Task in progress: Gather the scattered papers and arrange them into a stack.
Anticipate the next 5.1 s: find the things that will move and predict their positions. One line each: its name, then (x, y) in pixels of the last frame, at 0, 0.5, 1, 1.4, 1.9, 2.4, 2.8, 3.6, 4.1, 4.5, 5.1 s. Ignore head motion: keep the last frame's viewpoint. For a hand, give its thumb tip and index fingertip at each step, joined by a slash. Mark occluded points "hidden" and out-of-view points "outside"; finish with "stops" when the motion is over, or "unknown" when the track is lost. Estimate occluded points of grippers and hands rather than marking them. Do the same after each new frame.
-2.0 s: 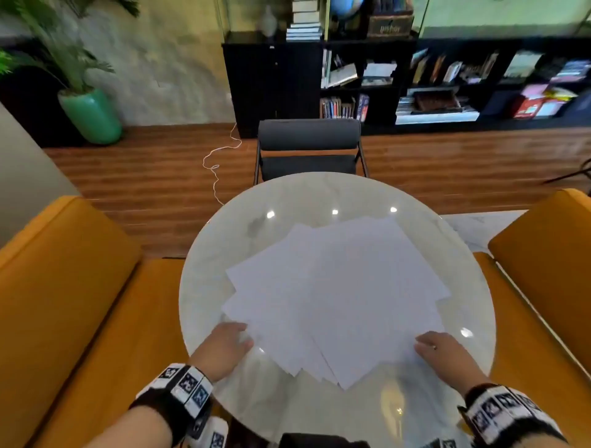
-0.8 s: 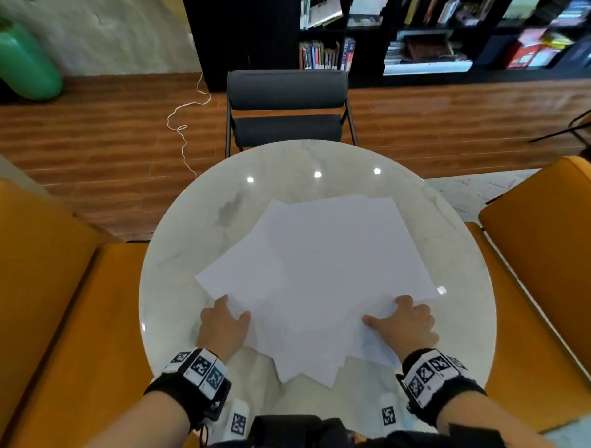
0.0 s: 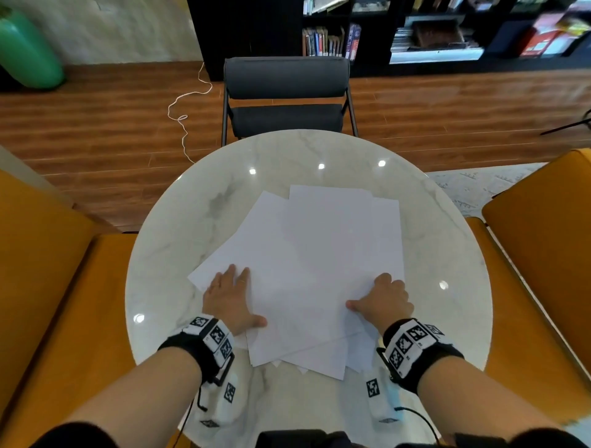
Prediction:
stack of white paper sheets: (312, 274) (321, 277) (318, 275) (315, 275) (318, 274) (323, 273) (321, 276) (323, 261) (313, 276) (310, 278) (307, 283)
left hand: (267, 320)/(244, 265) (294, 298)/(281, 237) (269, 260)/(257, 254) (274, 269)/(259, 258) (282, 270)/(256, 238) (272, 261)/(271, 262) (296, 268)/(289, 270) (319, 242)/(322, 230) (276, 260)/(259, 239) (272, 251)/(242, 240) (273, 270)/(241, 251)
right hand: (347, 302)/(381, 284) (372, 299)/(371, 297) (377, 252)/(386, 260) (349, 277)/(376, 271) (363, 275)/(359, 265) (396, 233)/(391, 244) (372, 273)/(377, 279) (376, 232)/(362, 255) (350, 267)/(359, 272) (351, 269)/(357, 264) (327, 263)/(355, 260)

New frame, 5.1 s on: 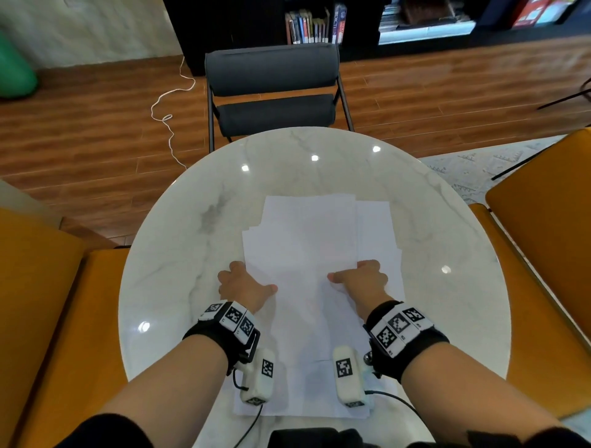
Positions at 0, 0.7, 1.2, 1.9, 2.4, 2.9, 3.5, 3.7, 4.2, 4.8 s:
stack of white paper sheets: (312, 297) (320, 293) (324, 284) (311, 291) (315, 286) (309, 291) (303, 299) (300, 301) (301, 306) (307, 307)
left hand: (275, 287)/(239, 268) (272, 269)/(271, 258) (275, 268)/(280, 252) (261, 278)/(258, 270) (236, 276)/(231, 277) (244, 278)/(235, 278) (240, 282)/(225, 278) (245, 283)/(232, 272) (267, 288)/(247, 280) (273, 289)/(258, 271)
right hand: (332, 276)/(361, 268) (338, 273)/(369, 264) (348, 263)/(369, 264) (378, 258)/(401, 251) (406, 260)/(416, 261) (394, 224)/(386, 232) (374, 275)/(401, 272) (361, 286)/(393, 278) (348, 283)/(358, 270) (342, 278)/(355, 281)

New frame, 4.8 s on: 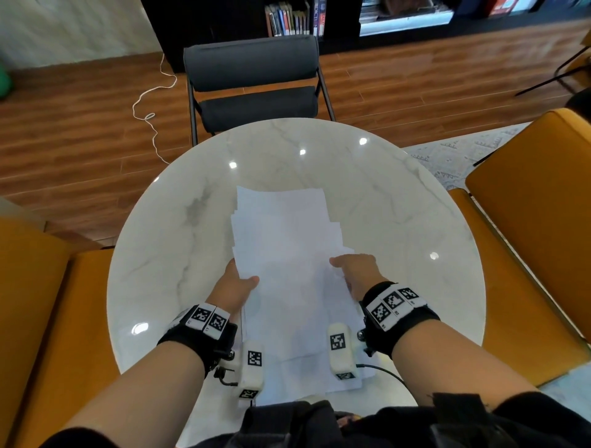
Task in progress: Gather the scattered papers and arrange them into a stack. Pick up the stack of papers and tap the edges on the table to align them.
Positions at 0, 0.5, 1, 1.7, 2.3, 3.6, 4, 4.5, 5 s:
stack of white paper sheets: (294, 291) (290, 290) (290, 253) (298, 184) (298, 194) (284, 207) (277, 212) (262, 222) (293, 256)
left hand: (259, 275)/(244, 260) (262, 276)/(258, 265) (252, 247)/(251, 231) (246, 216)/(232, 195) (240, 205)/(233, 183) (234, 206)/(225, 175) (239, 217)/(230, 182) (219, 184)/(222, 162) (208, 252)/(205, 242)
right hand: (325, 262)/(339, 264) (316, 269)/(333, 261) (324, 252)/(324, 240) (336, 212)/(343, 195) (337, 210)/(342, 191) (335, 153)/(405, 73) (297, 149)/(275, 119) (284, 187)/(290, 144) (350, 221)/(353, 203)

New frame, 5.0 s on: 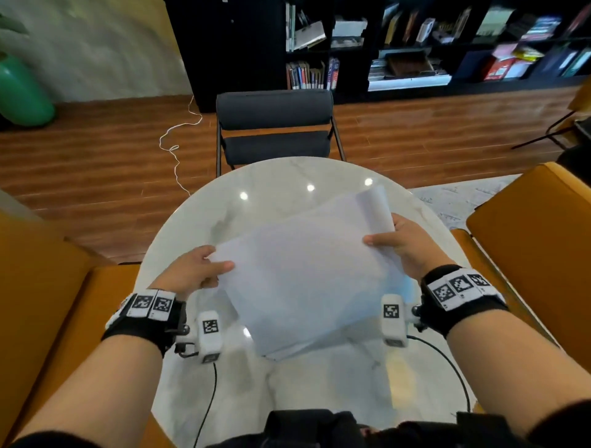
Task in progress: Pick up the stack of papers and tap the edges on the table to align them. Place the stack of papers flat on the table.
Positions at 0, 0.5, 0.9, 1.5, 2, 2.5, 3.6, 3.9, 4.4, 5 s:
stack of white paper sheets: (309, 272) (304, 297) (294, 297) (297, 299) (311, 235) (309, 260) (309, 259) (311, 255) (309, 246) (312, 227)
left hand: (235, 264)/(231, 256) (230, 301)/(227, 298) (233, 289)/(230, 286) (254, 279)/(251, 284) (250, 247)/(251, 230) (250, 264)/(247, 246) (246, 257)/(242, 241) (248, 259)/(244, 244) (270, 211)/(266, 197) (256, 229)/(251, 206)
right hand: (361, 243)/(364, 230) (383, 264)/(389, 266) (377, 245)/(379, 251) (346, 287)/(352, 287) (365, 236)/(369, 224) (370, 264)/(371, 253) (365, 254)/(366, 243) (367, 258)/(364, 244) (349, 237)/(351, 238) (357, 237)/(358, 212)

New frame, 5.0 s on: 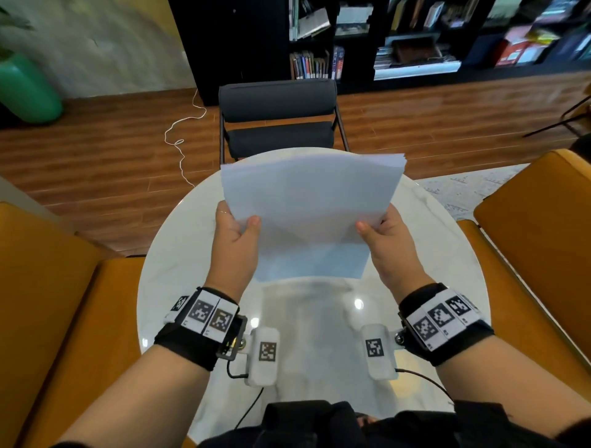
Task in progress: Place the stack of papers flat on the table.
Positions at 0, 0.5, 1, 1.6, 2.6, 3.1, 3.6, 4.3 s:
stack of white paper sheets: (311, 215) (310, 226) (316, 239) (314, 252) (315, 225) (312, 245) (296, 233) (313, 239)
left hand: (255, 218)/(250, 195) (258, 229)/(252, 206) (268, 255)/(266, 235) (271, 237)/(273, 232) (263, 238)/(260, 233) (261, 266)/(256, 261) (236, 230)/(238, 235) (260, 251)/(230, 226)
right hand: (357, 226)/(358, 201) (357, 234)/(358, 210) (354, 254)/(352, 235) (349, 221)/(354, 218) (368, 235)/(371, 214) (365, 260)/(361, 247) (352, 240)/(363, 204) (365, 242)/(370, 251)

